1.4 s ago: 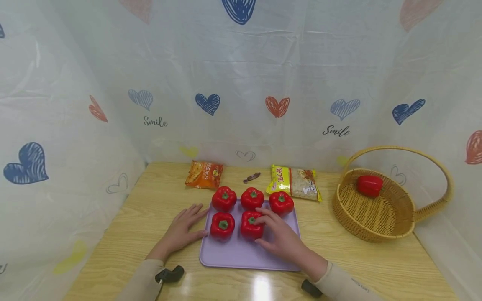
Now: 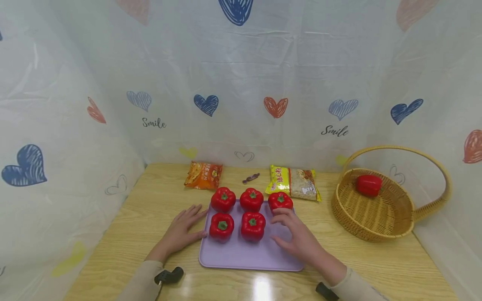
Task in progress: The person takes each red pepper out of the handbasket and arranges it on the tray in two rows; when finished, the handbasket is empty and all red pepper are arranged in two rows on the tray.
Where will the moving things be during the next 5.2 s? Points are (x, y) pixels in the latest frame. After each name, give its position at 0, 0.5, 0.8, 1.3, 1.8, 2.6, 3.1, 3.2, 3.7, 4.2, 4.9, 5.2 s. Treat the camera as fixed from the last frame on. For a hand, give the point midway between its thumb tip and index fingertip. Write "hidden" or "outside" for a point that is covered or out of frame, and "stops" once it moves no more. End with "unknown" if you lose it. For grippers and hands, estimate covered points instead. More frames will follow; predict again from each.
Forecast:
right hand: (269, 233) (283, 226) (294, 219) (310, 209) (329, 199) (353, 187) (364, 183) (367, 181) (374, 176) (375, 176) (372, 186) (370, 186)

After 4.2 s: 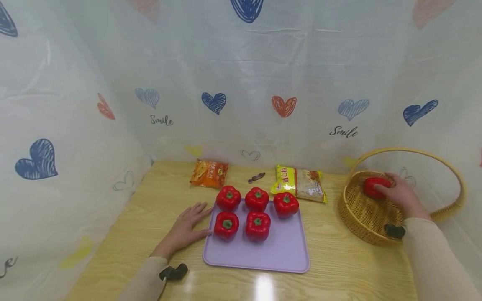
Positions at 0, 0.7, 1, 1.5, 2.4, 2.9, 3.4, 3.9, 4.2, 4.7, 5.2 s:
red bell pepper: (377, 187) (372, 188) (371, 190) (370, 190) (366, 195) (366, 196) (367, 198) (368, 198) stops
right hand: (384, 179) (380, 189) (379, 189) (376, 190) (367, 193) (367, 194) (366, 194) (368, 194) stops

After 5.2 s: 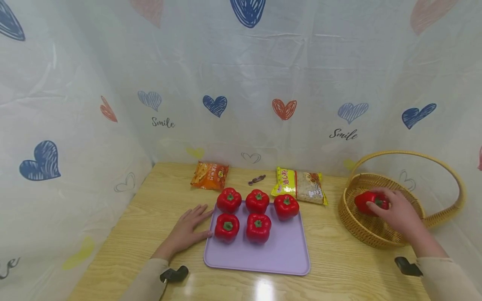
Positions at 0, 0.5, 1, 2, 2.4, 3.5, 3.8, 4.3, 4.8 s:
red bell pepper: (371, 203) (370, 205) (371, 208) (363, 210) (355, 213) (331, 220) (323, 223) (309, 227) (297, 232)
right hand: (370, 200) (369, 202) (370, 205) (360, 208) (351, 211) (327, 223) (318, 225) (303, 231) (290, 237)

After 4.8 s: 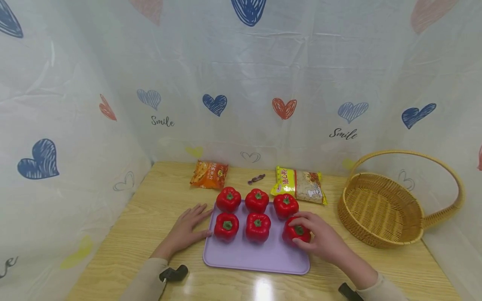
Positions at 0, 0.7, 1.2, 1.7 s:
right hand: (289, 237) (281, 239) (279, 239) (280, 235)

